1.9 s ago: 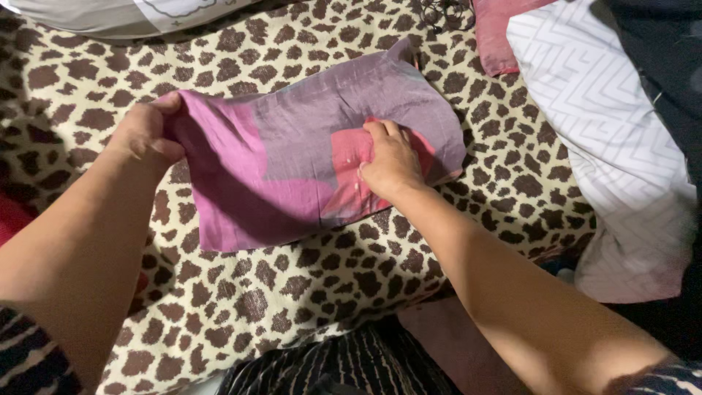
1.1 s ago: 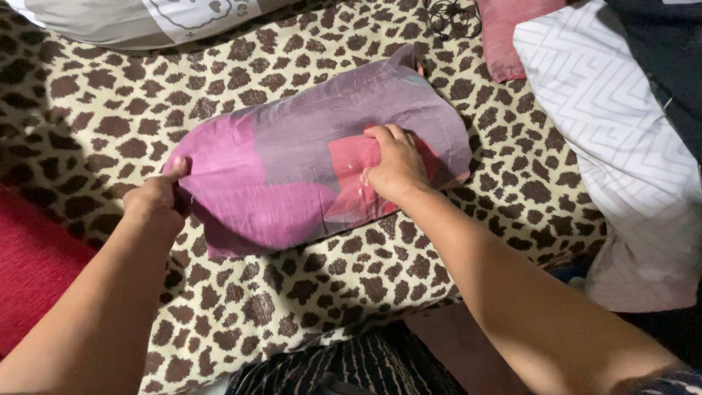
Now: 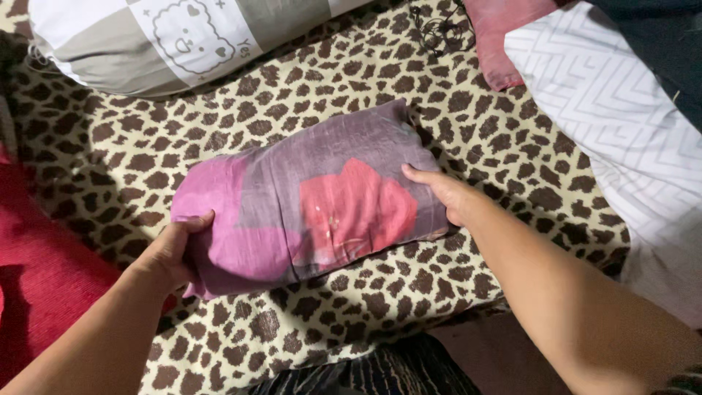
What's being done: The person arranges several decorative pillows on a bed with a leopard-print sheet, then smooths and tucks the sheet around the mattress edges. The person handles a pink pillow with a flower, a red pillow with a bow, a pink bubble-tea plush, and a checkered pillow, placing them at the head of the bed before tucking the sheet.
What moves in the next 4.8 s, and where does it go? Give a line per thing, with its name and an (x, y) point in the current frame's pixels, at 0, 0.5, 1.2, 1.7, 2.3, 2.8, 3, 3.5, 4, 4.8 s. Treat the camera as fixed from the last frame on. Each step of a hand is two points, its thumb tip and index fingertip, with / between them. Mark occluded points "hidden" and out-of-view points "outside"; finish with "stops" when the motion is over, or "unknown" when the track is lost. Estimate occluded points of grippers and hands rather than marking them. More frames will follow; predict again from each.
pink and purple flower pillow: (313, 200) (302, 202) (300, 196) (322, 212) (370, 242) (430, 175) (483, 81) hidden hidden hidden
left hand: (215, 211)/(220, 222) (182, 171)/(138, 154) (239, 217)/(216, 182) (230, 247)/(175, 249) (276, 252)/(305, 251) (301, 166)/(318, 162) (293, 69)/(318, 66) outside unknown
right hand: (405, 169)/(413, 177) (407, 172)/(440, 156) (387, 182)/(430, 162) (425, 192)/(418, 198) (488, 226)/(451, 220) (620, 192)/(551, 178) outside/(599, 102) outside unknown

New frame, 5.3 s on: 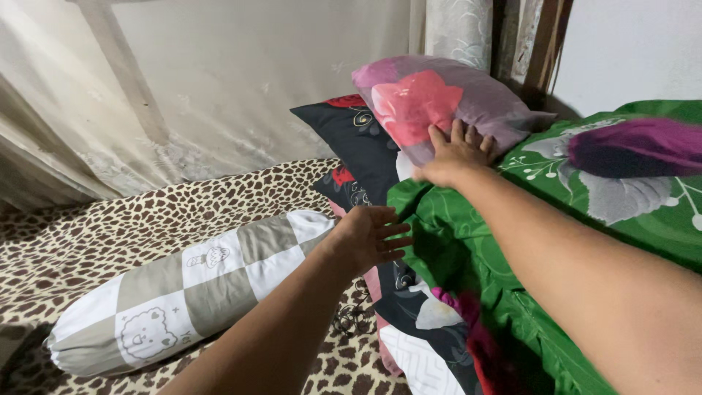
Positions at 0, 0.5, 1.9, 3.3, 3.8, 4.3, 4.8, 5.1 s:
pink and purple flower pillow: (444, 106) (426, 129) stops
left hand: (387, 210)/(398, 214) (342, 242)/(353, 245) outside outside outside outside outside outside
right hand: (419, 172)/(437, 115) (405, 217)/(415, 167) outside outside outside outside outside outside/(162, 385)

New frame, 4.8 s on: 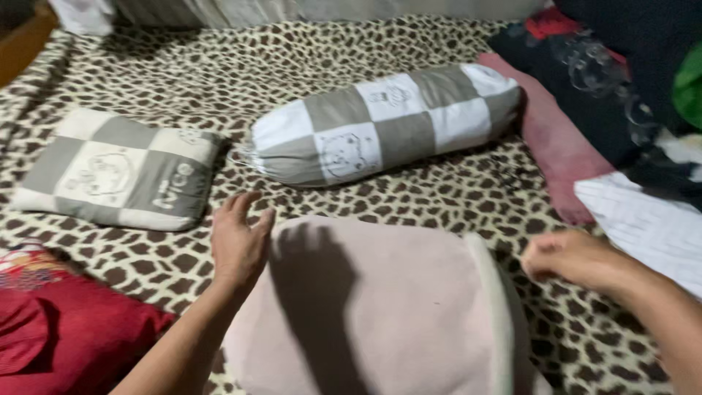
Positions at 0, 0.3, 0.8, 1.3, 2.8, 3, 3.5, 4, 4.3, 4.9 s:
pink bubble-tea plush: (378, 309) (352, 255) (367, 269) (369, 269) (398, 212) (400, 208) (394, 217) (443, 185) (694, 84) outside
left hand: (270, 211)/(258, 195) (424, 233)/(420, 195) (300, 238)/(262, 210) (252, 260)/(253, 259) (321, 267)/(341, 232) (324, 261)/(346, 237) (322, 246)/(294, 234) (347, 244)/(370, 263) (486, 175)/(485, 214) (525, 198)/(507, 212)
right hand: (517, 261)/(523, 269) (405, 214)/(412, 177) (455, 245)/(477, 209) (501, 255)/(487, 259) (494, 248)/(510, 217) (503, 245)/(514, 215) (495, 233)/(503, 222) (559, 128)/(528, 99) outside outside

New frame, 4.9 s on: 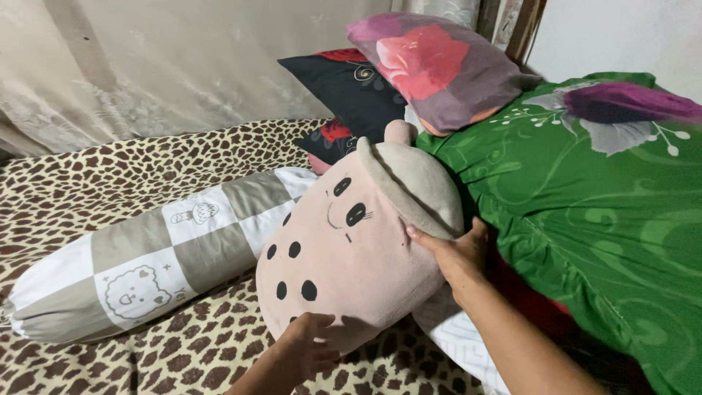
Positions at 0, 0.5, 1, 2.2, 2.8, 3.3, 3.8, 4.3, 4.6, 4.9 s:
pink bubble-tea plush: (356, 244) (355, 229) (365, 234) (369, 257) stops
gray and white checkered bolster: (159, 255) (159, 255) (159, 255) (159, 255) (159, 255) (159, 255) (159, 255) (159, 255) (81, 266) (164, 266)
left hand: (326, 316)/(328, 330) (336, 308)/(338, 319) (307, 306)/(336, 319) outside outside outside outside (87, 307)/(95, 326) (110, 281)/(120, 283) (109, 285)/(125, 276)
right hand: (409, 234)/(479, 213) (414, 214)/(439, 182) (429, 217)/(471, 181) (292, 371)/(292, 322) outside outside outside outside (240, 302)/(247, 318) (270, 241)/(272, 252)

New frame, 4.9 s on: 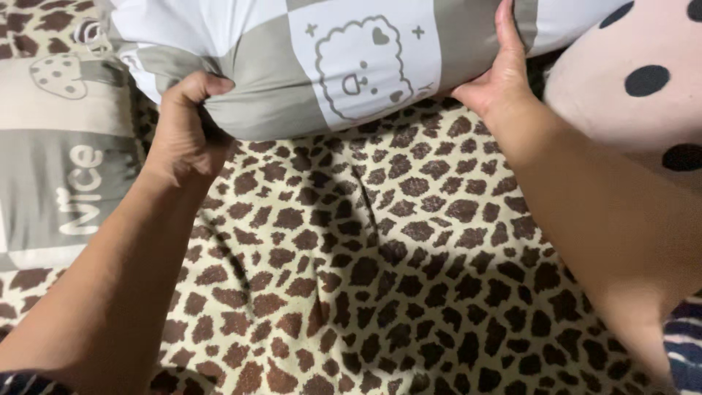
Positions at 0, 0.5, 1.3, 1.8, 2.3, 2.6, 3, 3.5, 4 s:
gray and white checkered bolster: (362, 57) (311, 32) (399, 48) stops
small gray and cream checkered pillow: (64, 159) (64, 159) outside (108, 265) (311, 328) (322, 318) (348, 338) (342, 320) (355, 332)
left hand: (221, 87)/(234, 66) (162, 53)/(179, 32) (72, 261)/(80, 265) outside/(4, 352) outside (238, 390)/(248, 369) outside/(359, 346) outside/(341, 362) outside/(356, 378)
right hand: outside/(463, 26) outside (429, 253)/(426, 252) (406, 242)/(384, 265) (397, 392)/(398, 325) outside/(427, 375) (413, 383)/(446, 316) (446, 361)/(453, 315) (431, 390)/(427, 330)

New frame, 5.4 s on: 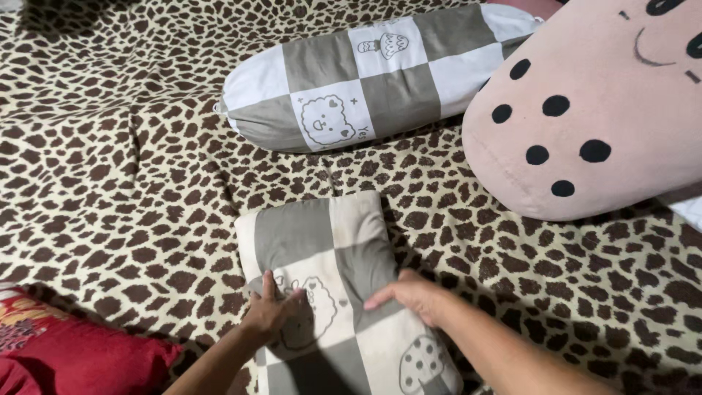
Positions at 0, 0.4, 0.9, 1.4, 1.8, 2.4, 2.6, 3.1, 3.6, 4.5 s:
small gray and cream checkered pillow: (335, 302) (348, 282) (384, 297) (361, 302) (376, 357) outside hidden hidden outside outside
left hand: (299, 287)/(268, 274) (231, 274)/(250, 281) (332, 310)/(336, 270) (305, 336)/(303, 339) (309, 270)/(333, 265) (460, 167)/(481, 157) (645, 34)/outside unknown
right hand: (364, 302)/(388, 282) (361, 320)/(325, 273) (413, 328)/(417, 286) (423, 307)/(434, 309) (428, 336)/(414, 302) outside unknown

